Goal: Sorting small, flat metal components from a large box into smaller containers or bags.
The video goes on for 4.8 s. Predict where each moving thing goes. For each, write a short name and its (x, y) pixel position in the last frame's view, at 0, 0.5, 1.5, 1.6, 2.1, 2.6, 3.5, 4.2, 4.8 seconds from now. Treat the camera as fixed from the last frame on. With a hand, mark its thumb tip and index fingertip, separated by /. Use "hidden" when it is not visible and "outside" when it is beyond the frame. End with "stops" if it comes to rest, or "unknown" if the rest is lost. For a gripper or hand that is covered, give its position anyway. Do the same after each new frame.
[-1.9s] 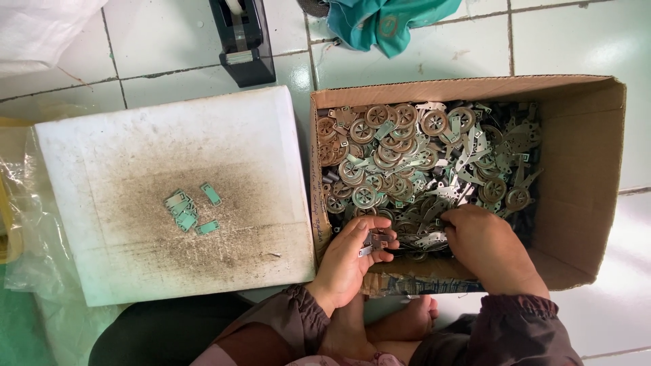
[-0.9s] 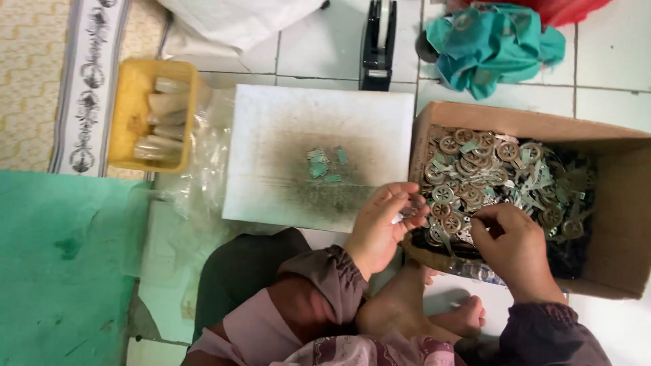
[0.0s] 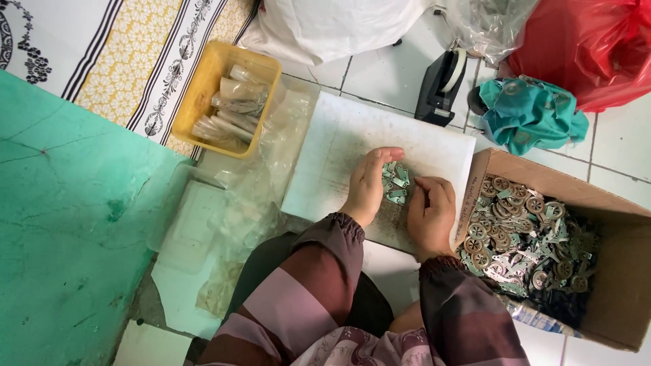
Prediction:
left hand: (378, 150)/(403, 150) (412, 172)/(427, 173) (507, 236)/(516, 244) (505, 236)/(516, 244) (501, 236)/(511, 244) (502, 238)/(511, 248) (496, 237)/(501, 240) (494, 236)/(506, 245) (493, 237)/(505, 244)
right hand: (419, 186)/(415, 179) (480, 250)/(482, 244) (524, 261)/(519, 235) (528, 259)/(518, 242) (557, 248)/(556, 236) (542, 251)/(546, 235) (532, 243)/(531, 241) (539, 261)/(529, 250) (589, 259)/(580, 244)

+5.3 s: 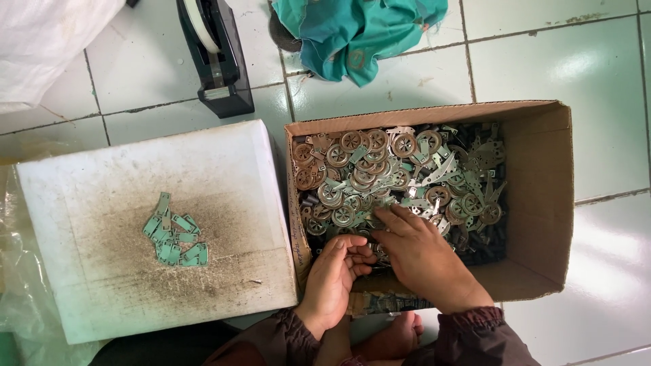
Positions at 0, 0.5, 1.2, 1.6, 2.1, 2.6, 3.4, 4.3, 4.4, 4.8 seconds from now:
bunch of small flat metal plates: hidden hidden hidden hidden (358, 254) (359, 254) (358, 253) (367, 248) (364, 249) (382, 270)
left hand: (341, 243)/(363, 241) (342, 245)/(363, 242) (343, 245)/(364, 242) (342, 243)/(362, 236) (346, 243)/(367, 237) (346, 242)/(367, 238) (346, 243)/(367, 238) (347, 238)/(371, 232) (348, 237)/(370, 230) (379, 270)/(387, 251)
right hand: (392, 248)/(376, 231) (392, 245)/(379, 220) (391, 228)/(385, 210) (395, 234)/(392, 229) (448, 217)/(442, 205) (445, 234)/(436, 235) (442, 218)/(439, 208) (387, 243)/(384, 237) (379, 244)/(377, 240) (396, 263)/(388, 251)

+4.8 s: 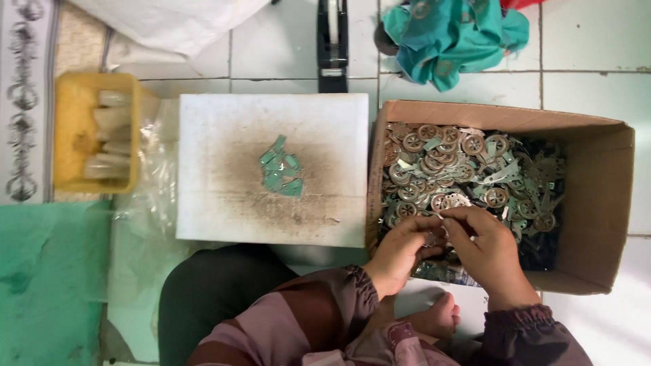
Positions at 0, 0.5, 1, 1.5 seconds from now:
bunch of small flat metal plates: (435, 232) (299, 255) (273, 213) (250, 200)
left hand: (432, 234)/(440, 220) (293, 253)/(310, 248) (254, 216)/(261, 207) (221, 201)/(238, 190)
right hand: (451, 222)/(444, 212) (363, 278)/(358, 268) (284, 222)/(285, 213) (276, 218)/(257, 203)

